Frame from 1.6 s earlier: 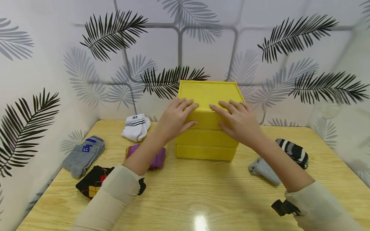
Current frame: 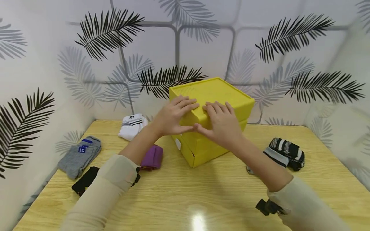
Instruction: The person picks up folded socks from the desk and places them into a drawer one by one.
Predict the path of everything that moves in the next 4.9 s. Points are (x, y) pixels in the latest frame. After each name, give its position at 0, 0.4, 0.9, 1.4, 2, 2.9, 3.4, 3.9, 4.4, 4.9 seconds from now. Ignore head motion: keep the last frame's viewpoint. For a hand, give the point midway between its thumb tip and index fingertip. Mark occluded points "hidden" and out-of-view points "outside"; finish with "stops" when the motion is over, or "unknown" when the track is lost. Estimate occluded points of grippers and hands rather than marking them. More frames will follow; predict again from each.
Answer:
yellow three-drawer cabinet: (210, 121) (211, 120) (210, 121) (211, 122) (209, 120) (204, 116) (205, 115) (201, 111) stops
left hand: (198, 116) (214, 121) (211, 118) (195, 110) (198, 113) (200, 105) (194, 94) (188, 89) unknown
right hand: (200, 117) (213, 118) (218, 117) (219, 119) (225, 115) (216, 109) (216, 109) (213, 113) (206, 123) (205, 118)

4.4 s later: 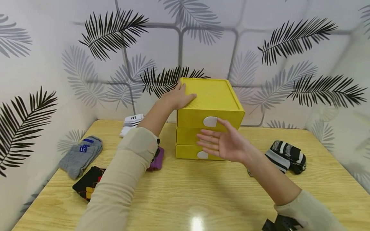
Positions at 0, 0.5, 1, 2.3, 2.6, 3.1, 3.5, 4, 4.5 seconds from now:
yellow drawer with white handle: (210, 121) (210, 121) (210, 126) (215, 138) (216, 141) (217, 144) stops
right hand: (207, 124) (206, 119) (207, 123) (213, 147) (215, 152) (215, 160) (215, 163) (240, 166) (270, 163)

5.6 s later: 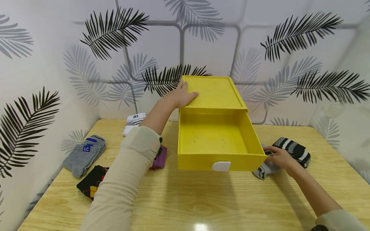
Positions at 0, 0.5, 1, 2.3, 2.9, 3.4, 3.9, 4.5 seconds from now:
gray socks with black stripes: (269, 166) (271, 165) (271, 168) (290, 128) (274, 114) (231, 123) (209, 132) (199, 136)
right hand: (257, 152) (258, 151) (263, 153) (287, 120) (274, 107) (233, 114) (212, 123) (204, 134)

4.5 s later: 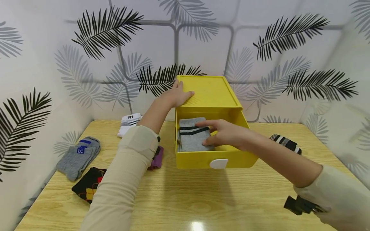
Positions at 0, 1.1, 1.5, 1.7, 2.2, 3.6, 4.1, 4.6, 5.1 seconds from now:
black and white patterned socks: (287, 144) (287, 144) (287, 144) (287, 148) (284, 151) (279, 155) (279, 150) (283, 132) (283, 115)
right hand: (200, 132) (268, 114) (278, 137) (277, 141) (274, 142) (272, 147) (275, 141) (282, 124) (284, 106)

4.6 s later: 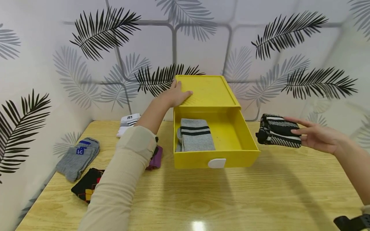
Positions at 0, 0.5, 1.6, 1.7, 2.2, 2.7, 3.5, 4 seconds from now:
black and white patterned socks: (280, 131) (277, 114) (223, 130) (223, 131) (223, 133) (221, 130) stops
right hand: (281, 123) (282, 105) (225, 121) (224, 122) (230, 118) (222, 149) (210, 159) (209, 150)

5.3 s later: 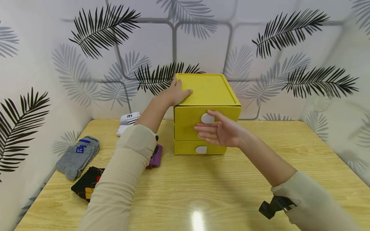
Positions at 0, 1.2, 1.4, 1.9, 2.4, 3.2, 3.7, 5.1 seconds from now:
yellow drawer with white handle: (195, 135) (195, 135) (195, 135) (195, 135) (195, 135) (195, 135) (210, 135) (212, 141)
right hand: (202, 118) (226, 85) (221, 85) stops

